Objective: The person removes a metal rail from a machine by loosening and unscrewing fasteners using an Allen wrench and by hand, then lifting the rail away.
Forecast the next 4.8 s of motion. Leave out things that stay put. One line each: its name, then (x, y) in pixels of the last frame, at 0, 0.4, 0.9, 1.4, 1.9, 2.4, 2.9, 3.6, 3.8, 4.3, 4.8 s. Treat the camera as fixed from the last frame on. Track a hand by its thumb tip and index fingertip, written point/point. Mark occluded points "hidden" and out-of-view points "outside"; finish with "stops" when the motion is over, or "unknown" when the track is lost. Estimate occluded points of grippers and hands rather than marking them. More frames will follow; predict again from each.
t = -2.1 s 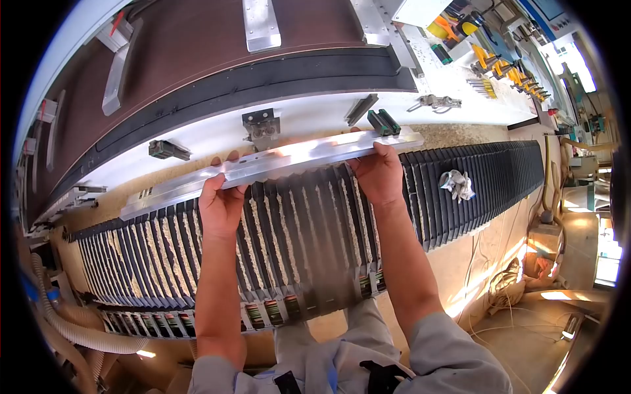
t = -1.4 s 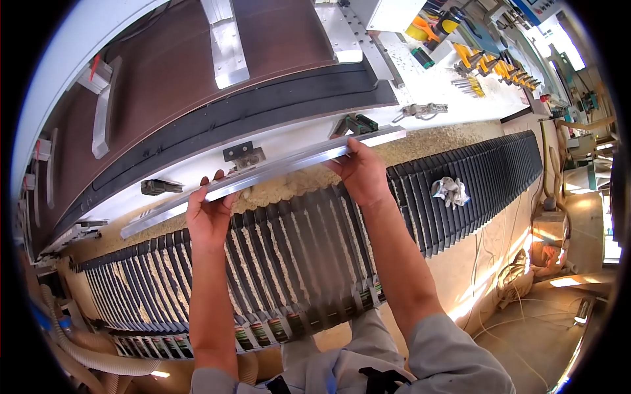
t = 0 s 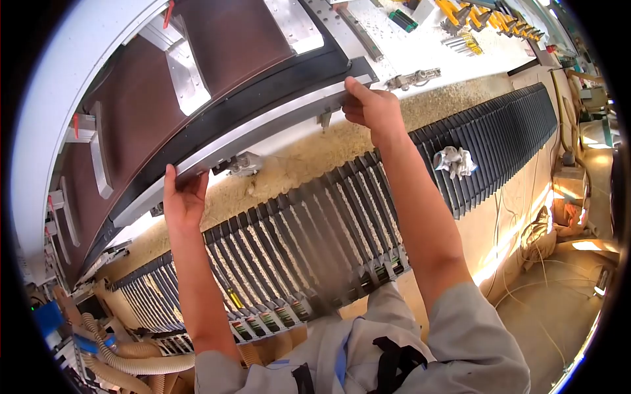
long aluminium rail: (242, 136) (243, 138) (243, 142) (246, 146) (247, 150) (248, 152) (244, 158) (241, 164) (238, 163) (235, 155) (235, 152)
left hand: (169, 165)/(182, 167) (174, 168)/(186, 168) (175, 171)/(187, 170) (180, 171)/(192, 170) (185, 172)/(197, 170) (186, 173)/(197, 171) (196, 174)/(208, 177) (195, 178)/(206, 178) (151, 216)/(162, 211) (146, 215)/(161, 213) (244, 249)/(236, 244)
right hand: (349, 81)/(349, 95) (349, 84)/(349, 97) (350, 88)/(349, 100) (349, 91)/(348, 101) (342, 89)/(346, 96) (334, 58)/(367, 45) (332, 64)/(367, 49) (328, 67)/(364, 49) (330, 67)/(365, 49) (330, 67)/(365, 50) (376, 200)/(395, 177)

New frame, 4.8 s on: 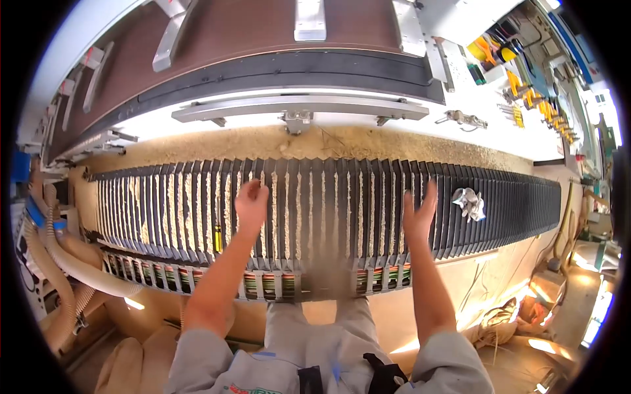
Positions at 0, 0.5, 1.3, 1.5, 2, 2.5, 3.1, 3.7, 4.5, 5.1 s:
long aluminium rail: (299, 103) (299, 103) (299, 103) (299, 103) (315, 84) (309, 84) (302, 82) (301, 82) (303, 77) (308, 76)
left hand: (265, 187)/(257, 181) (315, 69)/(301, 64) (294, 134)/(291, 129) (286, 141)/(284, 137) (286, 126)/(284, 123) (283, 122)/(282, 121) (280, 126)/(285, 121) (285, 128)/(285, 123) (281, 116)/(280, 114) (283, 113)/(282, 112)
right hand: (409, 195)/(431, 182) (393, 269)/(402, 260) (403, 216)/(408, 207) (368, 151)/(374, 129) (321, 112)/(329, 78) (317, 115)/(327, 82) (315, 112)/(313, 90) (315, 110)/(318, 92) (317, 110)/(318, 90) (320, 108)/(314, 83)

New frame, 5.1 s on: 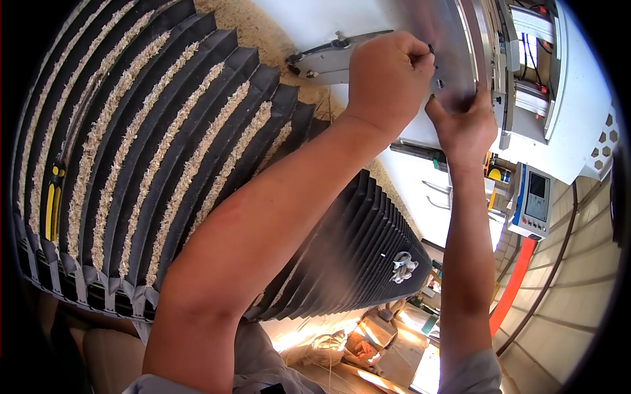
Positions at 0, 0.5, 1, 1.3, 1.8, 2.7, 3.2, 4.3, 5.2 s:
long aluminium rail: (454, 57) (430, 62) (419, 57) (421, 58) (423, 57) (456, 34) (457, 35) (417, 60) (399, 58)
left hand: (429, 58)/(423, 53) (433, 56)/(425, 55) (435, 57)/(426, 53) (433, 63)/(425, 58) (439, 59)/(428, 61) (427, 65)/(418, 64) (430, 61)/(420, 61) (438, 56)/(428, 68) (435, 56)/(418, 62)
right hand: (438, 101)/(470, 80) (444, 100)/(470, 82) (451, 98)/(474, 81) (451, 98)/(474, 81) (448, 98)/(474, 81) (427, 95)/(466, 81) (426, 95)/(464, 83) (445, 99)/(471, 80) (455, 99)/(478, 81)

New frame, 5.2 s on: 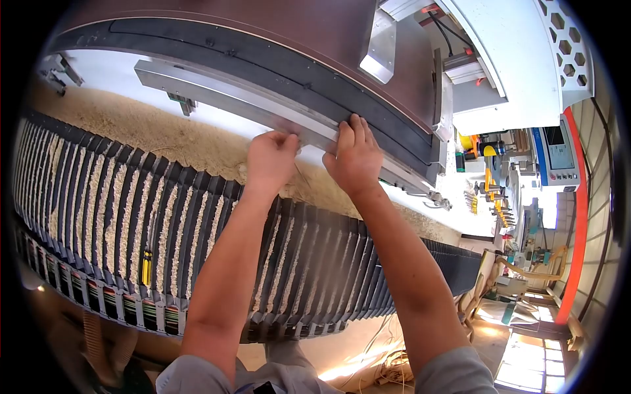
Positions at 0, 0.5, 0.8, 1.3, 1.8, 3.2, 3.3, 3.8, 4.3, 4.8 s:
long aluminium rail: (306, 128) (306, 129) (306, 129) (302, 132) (298, 131) (303, 132) (303, 131) (304, 132) (297, 131) (292, 128)
small black screw: (307, 85) (307, 85) (307, 85) (307, 85) (307, 85) (307, 85) (307, 85) (307, 85) (311, 82) (317, 118)
left hand: (297, 136)/(294, 143) (294, 135)/(285, 138) (300, 136)/(288, 141) (296, 138)/(282, 142) (291, 134)/(284, 145) (296, 136)/(287, 140) (295, 135)/(290, 141) (293, 135)/(290, 141) (323, 80)/(312, 75) (306, 87)/(301, 80)
right hand: (337, 146)/(345, 123) (340, 144)/(346, 123) (341, 146)/(347, 123) (340, 144)/(347, 125) (337, 145)/(347, 125) (344, 141)/(351, 125) (344, 140)/(351, 125) (344, 140)/(351, 125) (343, 141)/(351, 124) (342, 165)/(371, 140)

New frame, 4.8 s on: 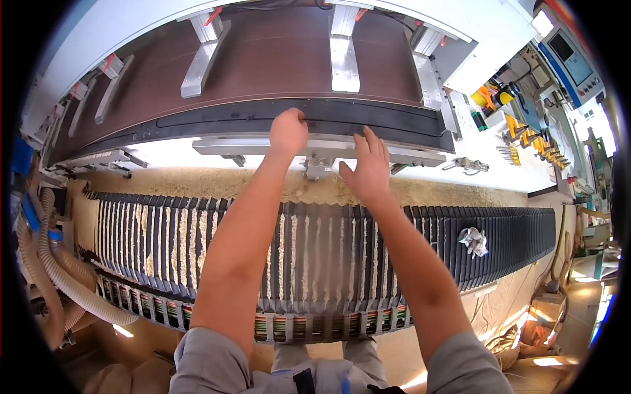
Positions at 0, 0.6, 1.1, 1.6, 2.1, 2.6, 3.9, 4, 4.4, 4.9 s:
small black screw: (318, 138) (331, 177) (263, 202) (336, 164) (337, 159) stops
left hand: (305, 121)/(301, 117) (328, 162)/(329, 167) (251, 193)/(250, 197) unknown
right hand: (345, 163)/(357, 138) (330, 191)/(330, 178) (257, 208)/(259, 207) (335, 166)/(335, 170) (336, 160)/(337, 164) (335, 158)/(338, 164) (341, 158)/(335, 162) (338, 159)/(332, 162) (341, 159)/(330, 162) (334, 157)/(334, 159)

